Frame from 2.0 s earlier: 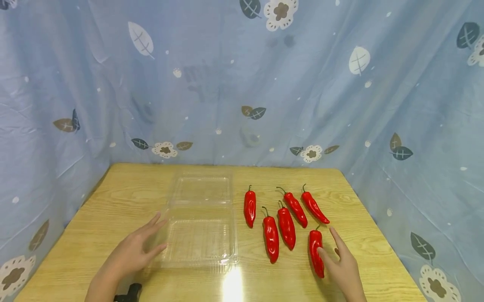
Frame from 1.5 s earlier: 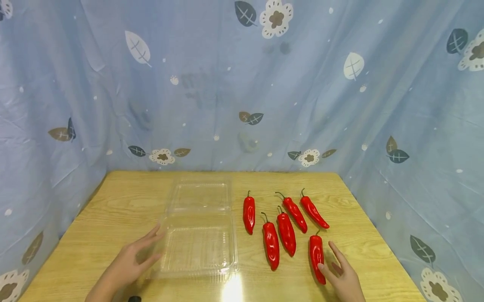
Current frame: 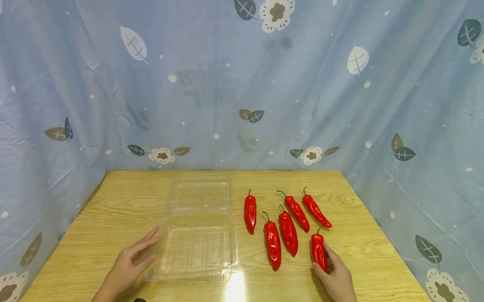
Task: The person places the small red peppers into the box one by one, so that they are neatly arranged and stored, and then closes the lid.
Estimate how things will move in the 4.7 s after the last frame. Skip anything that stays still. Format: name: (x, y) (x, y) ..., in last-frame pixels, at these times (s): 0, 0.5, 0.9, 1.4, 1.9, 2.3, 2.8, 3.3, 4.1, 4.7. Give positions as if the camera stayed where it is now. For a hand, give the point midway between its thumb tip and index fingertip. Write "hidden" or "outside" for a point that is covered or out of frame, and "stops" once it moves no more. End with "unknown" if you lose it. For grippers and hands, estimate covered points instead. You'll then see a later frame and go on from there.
small red pepper: (319, 255) (321, 251) (319, 251) (299, 241) (274, 234) (250, 231) (224, 228) (203, 233) (195, 251) (196, 258)
right hand: (321, 255) (323, 248) (322, 247) (301, 238) (277, 232) (253, 230) (226, 228) (203, 233) (194, 252) (196, 261)

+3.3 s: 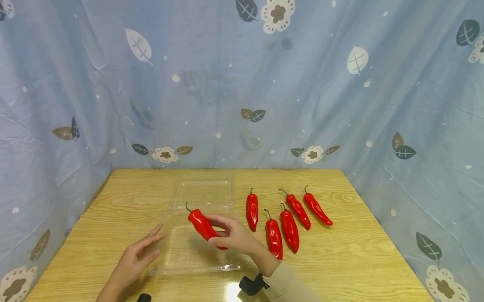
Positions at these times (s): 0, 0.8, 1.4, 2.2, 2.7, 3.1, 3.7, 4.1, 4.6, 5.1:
small red pepper: (206, 229) (198, 247) (199, 255) (199, 260) stops
right hand: (205, 229) (197, 248) (198, 257) (197, 255) (197, 236) (210, 221) (248, 209) (281, 204) (313, 201) (321, 201)

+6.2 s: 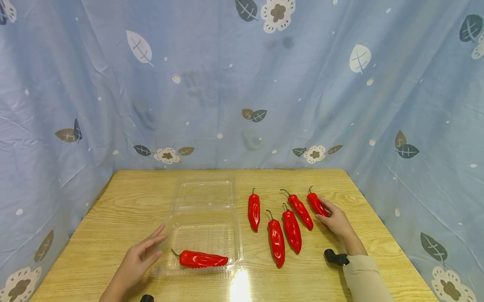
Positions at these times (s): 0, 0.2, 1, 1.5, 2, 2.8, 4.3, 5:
small red pepper: (319, 208) (319, 208) (320, 206) (318, 205) (305, 205) (280, 211) (227, 225) (208, 227)
right hand: (319, 207) (320, 207) (323, 206) (322, 206) (311, 208) (286, 216) (230, 226) (211, 227)

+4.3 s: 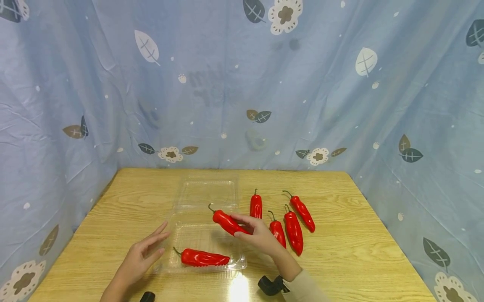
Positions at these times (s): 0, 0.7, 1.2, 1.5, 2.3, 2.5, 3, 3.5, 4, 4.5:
small red pepper: (231, 225) (212, 225) (207, 234) (208, 239) (208, 241) (208, 242) (207, 242) (209, 240) (212, 236) (212, 236)
right hand: (232, 225) (213, 226) (207, 236) (207, 239) (208, 243) (209, 244) (207, 242) (207, 240) (208, 236) (208, 229)

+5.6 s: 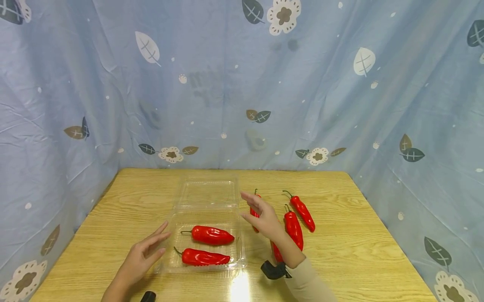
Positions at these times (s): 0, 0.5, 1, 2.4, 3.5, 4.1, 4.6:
right hand: (242, 204) (273, 196) (295, 196) (307, 209) (305, 210) (307, 209) (307, 206)

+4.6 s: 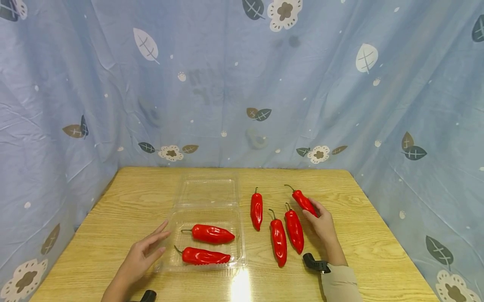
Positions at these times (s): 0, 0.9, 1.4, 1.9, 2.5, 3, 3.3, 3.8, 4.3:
small red pepper: (306, 206) (285, 202) (264, 209) (246, 216) (229, 215) (220, 218) (218, 219) (215, 222) (214, 224)
right hand: (308, 205) (287, 203) (265, 209) (248, 218) (229, 216) (218, 219) (216, 220) (211, 222) (212, 226)

